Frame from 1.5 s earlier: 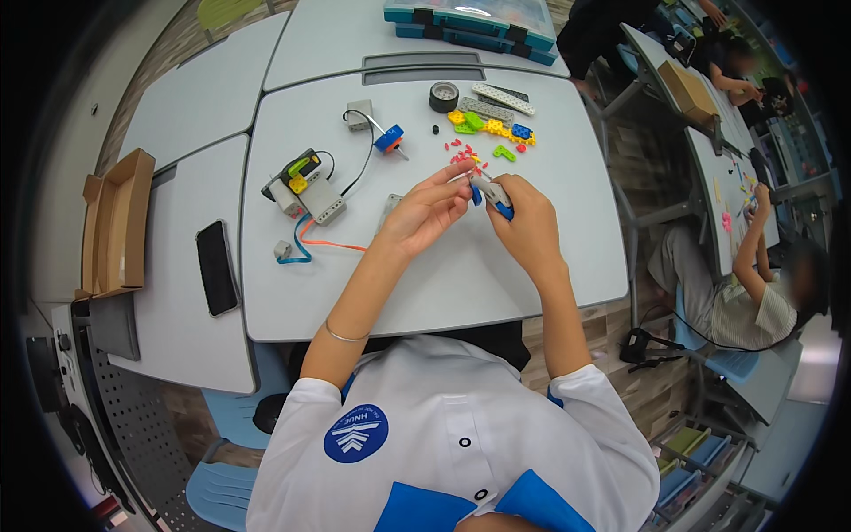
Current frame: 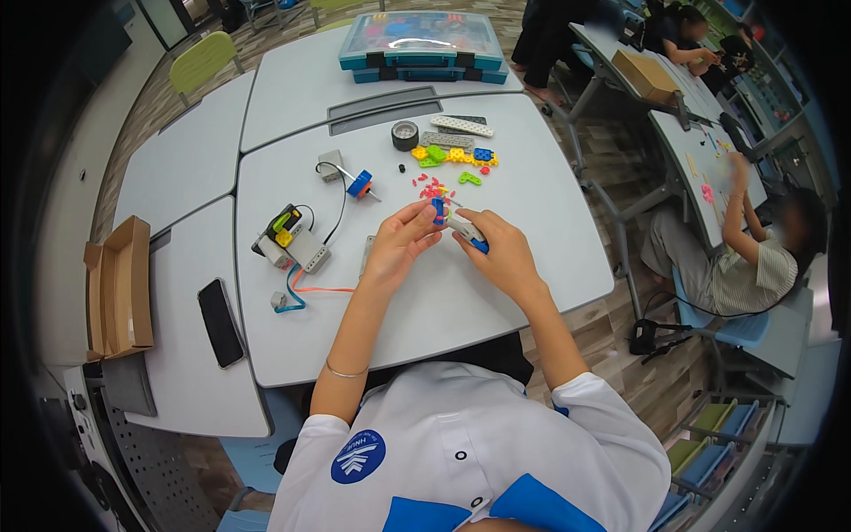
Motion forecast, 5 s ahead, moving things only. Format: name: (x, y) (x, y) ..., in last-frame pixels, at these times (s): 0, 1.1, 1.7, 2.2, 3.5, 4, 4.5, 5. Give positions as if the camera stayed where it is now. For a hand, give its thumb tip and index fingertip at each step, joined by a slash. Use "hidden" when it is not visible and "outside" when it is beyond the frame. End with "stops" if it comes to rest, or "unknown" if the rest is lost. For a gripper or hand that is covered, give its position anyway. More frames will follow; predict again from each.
grey pliers with blue handles: (467, 231) (459, 249) (511, 252) (456, 204) (514, 172) stops
small blue block: (437, 209) (446, 220) (322, 186) hidden (447, 140) (485, 153) (486, 156) (477, 152)
left hand: (427, 208)/(434, 203) (440, 227)/(444, 203) (308, 178)/(332, 193) (425, 185)/(427, 190) (445, 145)/(450, 132) (480, 146)/(478, 136) (480, 162)/(477, 153) (479, 163)/(473, 147)
right hand: (459, 238)/(461, 213) (437, 264)/(459, 277) (488, 265)/(511, 283) (452, 211)/(464, 208) (506, 177)/(517, 177) stops

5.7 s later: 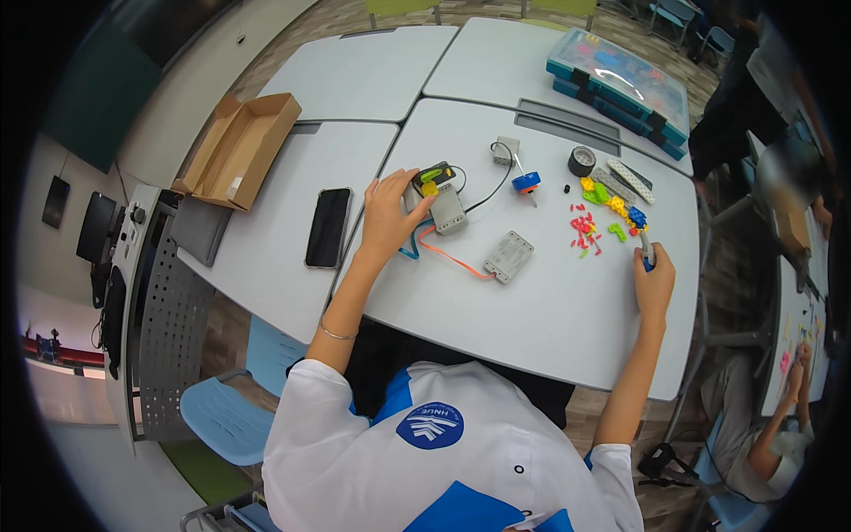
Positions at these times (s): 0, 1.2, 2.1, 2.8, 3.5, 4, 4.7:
grey pliers with blue handles: (648, 253) (542, 206) (505, 223) (506, 231) (501, 236) (594, 219) (618, 246)
dark perforated plate assembly with grey hub: (436, 193) (464, 215) (450, 223) (450, 229) (452, 229) (410, 211) (443, 219)
flat grey battery box with orange wire: (508, 257) (508, 257) (508, 257) (508, 257) (508, 257) (462, 281) (452, 284)
small grey module with black cable: (505, 150) (505, 150) hidden hidden hidden (459, 250) hidden
left hand: (427, 199)/(416, 175) (451, 211)/(463, 196) (452, 198)/(462, 197) (455, 205)/(470, 207) (457, 206)/(472, 208) (427, 177)/(426, 183) (443, 194)/(455, 194)
right hand: (640, 250)/(649, 252) (525, 214)/(532, 205) (508, 231)/(503, 220) (517, 235)/(512, 228) (501, 243)/(509, 235) (577, 221)/(583, 215) (609, 249)/(615, 235)

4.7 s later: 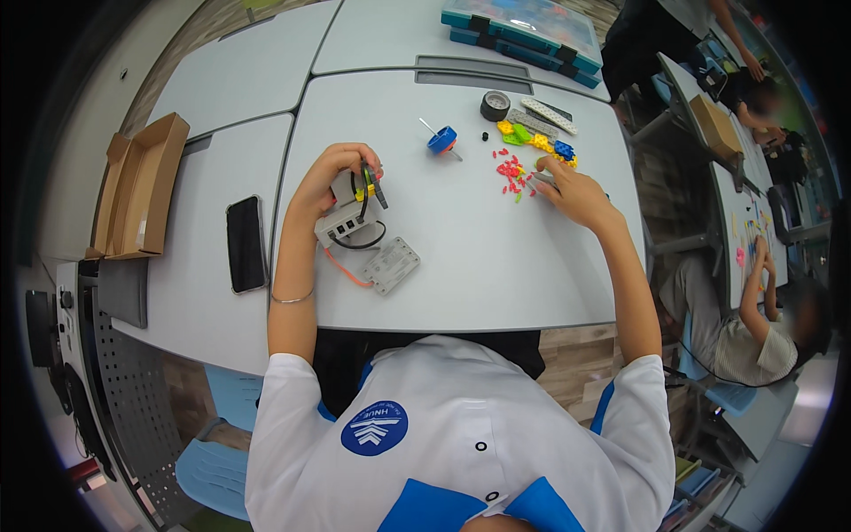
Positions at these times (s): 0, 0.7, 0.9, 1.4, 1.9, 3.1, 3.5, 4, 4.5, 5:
grey pliers with blue handles: (549, 182) (545, 173) (490, 195) (419, 185) (419, 182) (420, 199) (458, 194) (549, 178) (549, 181) (538, 179)
dark perforated plate assembly with grey hub: (362, 199) (368, 202) (365, 201) (371, 209) (373, 206) (374, 217) (349, 218) (357, 208) (361, 209) (385, 196)
left hand: (354, 173)/(368, 170) (361, 173)/(377, 169) (361, 173)/(377, 169) (369, 180)/(386, 178) (372, 180)/(387, 180) (373, 188)/(392, 189) (353, 182)/(362, 186) (354, 177)/(370, 176) (359, 177)/(372, 176) (376, 166)/(389, 165)
right hand: (541, 187)/(543, 172) (532, 182)/(540, 170) (472, 207)/(473, 187) (424, 191)/(420, 178) (431, 182)/(427, 175) (421, 202)/(427, 195) (439, 210)/(448, 203) (535, 182)/(545, 170) (540, 190)/(538, 173) (514, 188)/(519, 177)

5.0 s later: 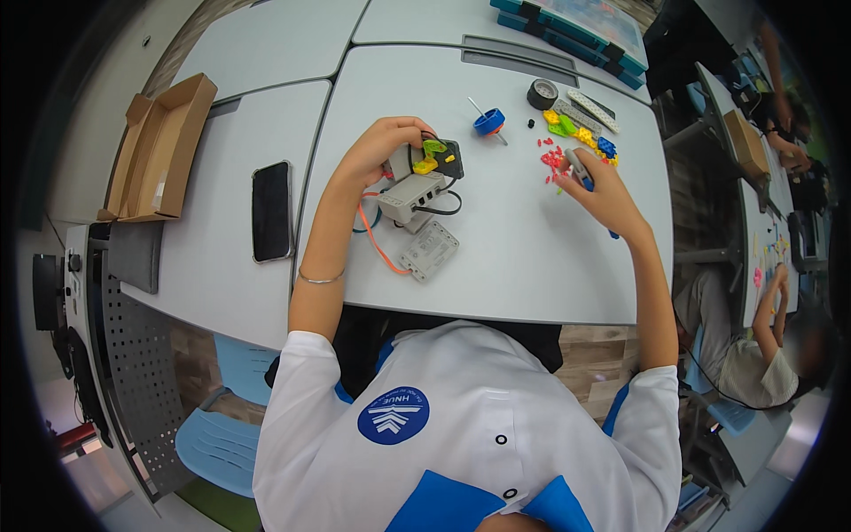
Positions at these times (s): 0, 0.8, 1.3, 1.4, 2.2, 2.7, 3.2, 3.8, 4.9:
grey pliers with blue handles: (581, 173) (507, 177) (512, 179) (513, 179) (530, 137) (471, 176) (482, 144) (472, 170) (481, 162)
dark perforated plate assembly with grey hub: (425, 173) (437, 149) (446, 149) (447, 149) (434, 133) (439, 129) (444, 131) (442, 129) (447, 135)
flat grey battery box with orange wire: (428, 250) (439, 256) (460, 258) stops
small grey module with black cable: (414, 221) (423, 206) (429, 199) (430, 198) (441, 184) (443, 186) hidden hidden hidden
left hand: (419, 142)/(432, 141) (417, 126)/(425, 120) (420, 152)/(434, 143) (424, 155)/(436, 144) (418, 124)/(406, 113) (427, 121)/(404, 139) (435, 124)/(416, 139) (434, 122)/(417, 143) (439, 127)/(420, 146)
right hand: (557, 180)/(562, 169) (482, 147)/(472, 156) (478, 167)/(472, 163) (478, 167)/(472, 163) (508, 143)/(513, 90) (475, 190)/(474, 142) (464, 160)/(467, 120) (455, 180)/(479, 134) (465, 165)/(473, 140)

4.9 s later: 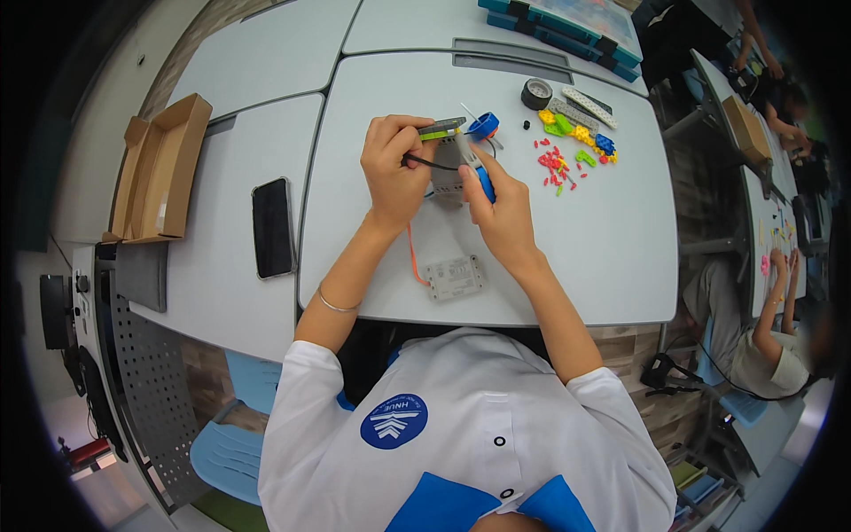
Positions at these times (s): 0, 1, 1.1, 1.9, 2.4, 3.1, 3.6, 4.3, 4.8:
grey pliers with blue handles: (476, 169) (473, 172) (466, 206) (593, 200) (592, 201) (515, 160) (520, 179) (518, 209) (529, 239)
dark perforated plate assembly with grey hub: (440, 144) (444, 146) (397, 120) (407, 133) (411, 135) (457, 157) (462, 159) (437, 131) (442, 131)
left hand: (432, 136)/(414, 156) (432, 136)/(414, 156) (388, 110)/(371, 140) (397, 117)/(374, 142) (403, 120)/(377, 145) (444, 164)/(433, 173) (454, 185)/(450, 123) (413, 111)/(426, 127) (408, 112)/(430, 121)
right hand: (460, 174)/(467, 147) (458, 183)/(473, 144) (456, 206)/(460, 170) (585, 213)/(582, 168) (592, 215)/(583, 178) (484, 157)/(488, 144) (496, 170)/(501, 157) (510, 210)/(520, 183) (519, 179)/(529, 159)

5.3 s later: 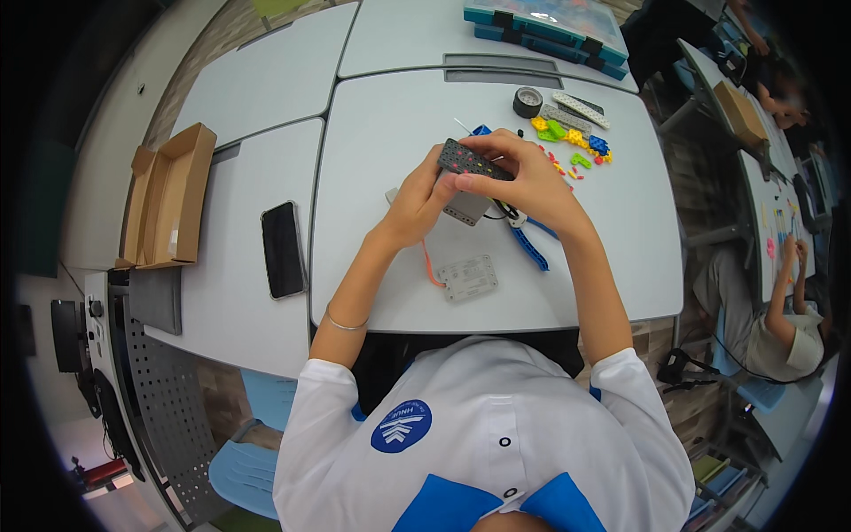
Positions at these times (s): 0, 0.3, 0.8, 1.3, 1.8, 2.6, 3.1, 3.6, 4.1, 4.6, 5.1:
dark perforated plate assembly with grey hub: (472, 169) (484, 179) (492, 194) (490, 191) (489, 188) (493, 189) (494, 193) (501, 198) (515, 190) (524, 196) (526, 207)
grey motor block with red pins: hidden hidden (464, 214) (463, 208) (462, 208) (464, 206) (466, 209) (467, 211) (463, 203) (448, 160) (421, 168)
left hand: (457, 172)/(464, 157) (468, 188)/(472, 161) (476, 202)/(478, 173) (479, 201)/(477, 175) (478, 201)/(474, 173) (482, 205)/(474, 177) (485, 208)/(475, 181) (492, 227)/(483, 182) (478, 223)/(477, 184) (460, 170)/(451, 140) (414, 140)/(450, 157)
right hand: (459, 185)/(464, 148) (473, 199)/(473, 154) (488, 217)/(484, 171) (487, 214)/(481, 168) (483, 212)/(479, 165) (488, 216)/(482, 169) (496, 216)/(482, 171) (506, 228)/(484, 166) (524, 223)/(505, 161) (534, 214)/(528, 162) (529, 211)/(536, 169)

